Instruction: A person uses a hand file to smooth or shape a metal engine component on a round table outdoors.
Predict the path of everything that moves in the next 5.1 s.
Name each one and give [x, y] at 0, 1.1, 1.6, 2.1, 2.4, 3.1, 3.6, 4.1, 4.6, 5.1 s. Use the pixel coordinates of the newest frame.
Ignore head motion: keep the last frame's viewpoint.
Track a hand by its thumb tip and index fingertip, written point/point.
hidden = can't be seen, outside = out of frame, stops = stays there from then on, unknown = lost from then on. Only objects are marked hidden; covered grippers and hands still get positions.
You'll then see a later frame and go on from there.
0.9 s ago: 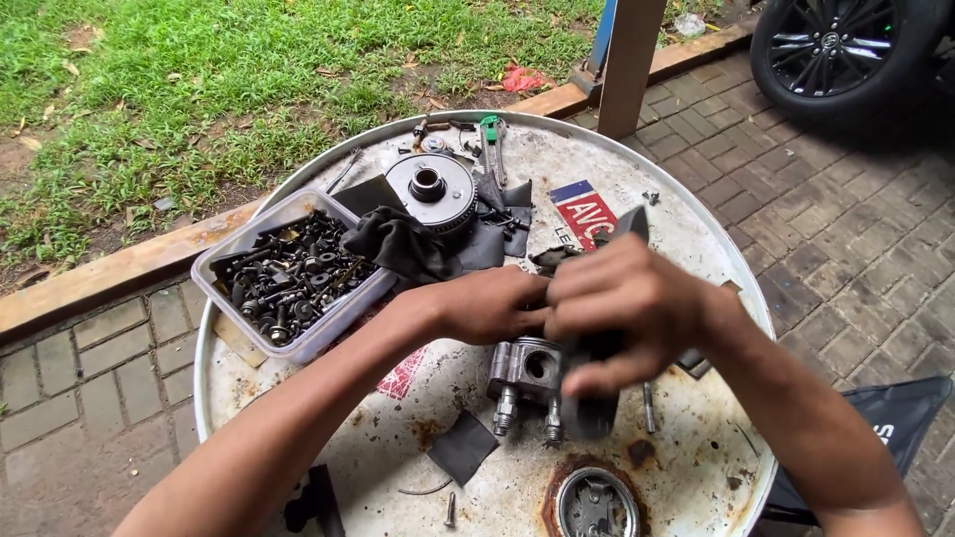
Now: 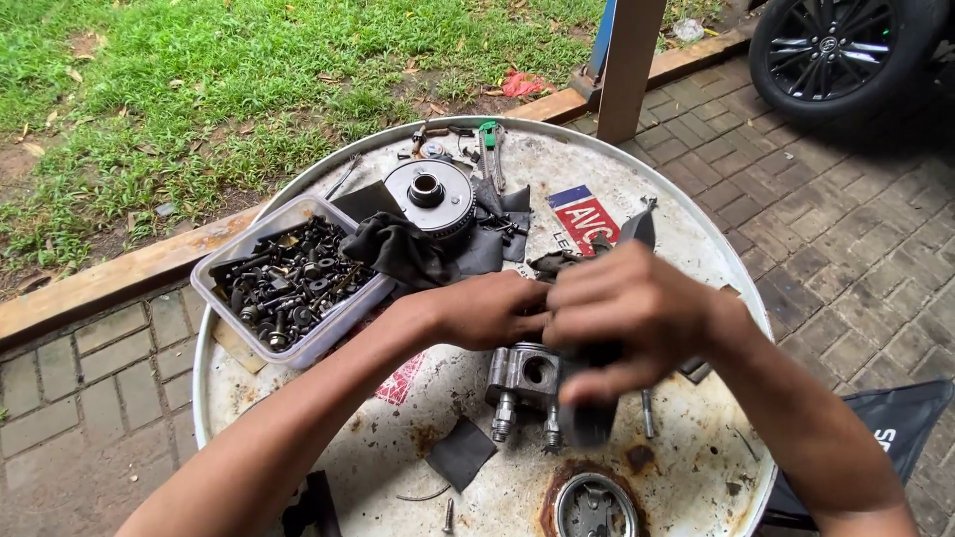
dark gray flat abrasive file: [612, 328] [614, 349] [616, 331] [614, 329] [611, 334] [607, 371] [611, 365] [616, 337] [617, 312] [621, 309]
right hand: [562, 399]/[564, 353] [564, 426]/[558, 371] [564, 385]/[555, 349] [559, 386]/[555, 349] [562, 396]/[563, 355] [569, 461]/[551, 397] [565, 446]/[563, 385] [570, 405]/[566, 359] [563, 363]/[564, 329] [564, 356]/[564, 320]

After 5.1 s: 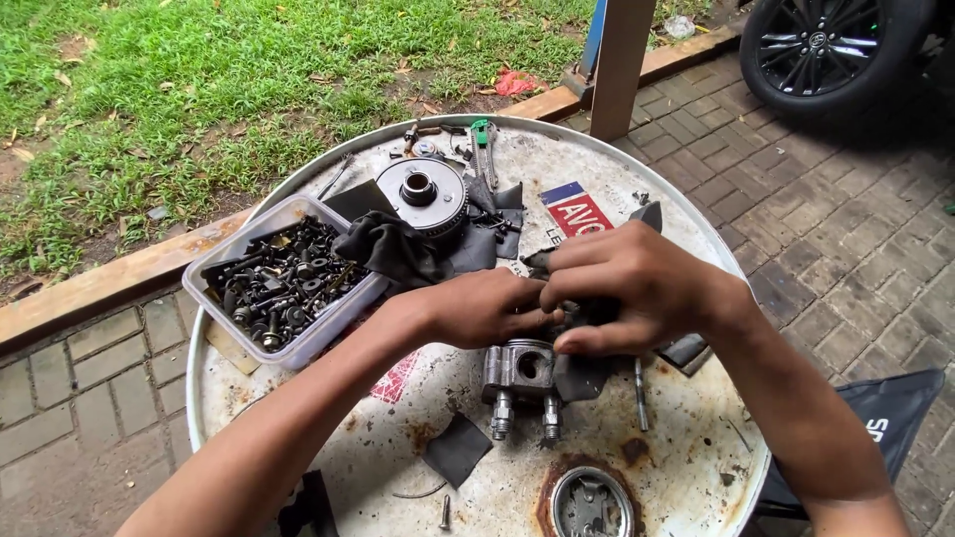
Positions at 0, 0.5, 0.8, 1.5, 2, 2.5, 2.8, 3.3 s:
dark gray flat abrasive file: [610, 301] [609, 315] [607, 331] [605, 361] [606, 359] [606, 328] [609, 352] [610, 342]
right hand: [555, 348]/[555, 313] [556, 362]/[545, 329] [557, 381]/[551, 349] [562, 427]/[552, 383] [569, 415]/[548, 382] [551, 364]/[538, 345] [558, 402]/[541, 377] [558, 384]/[543, 362]

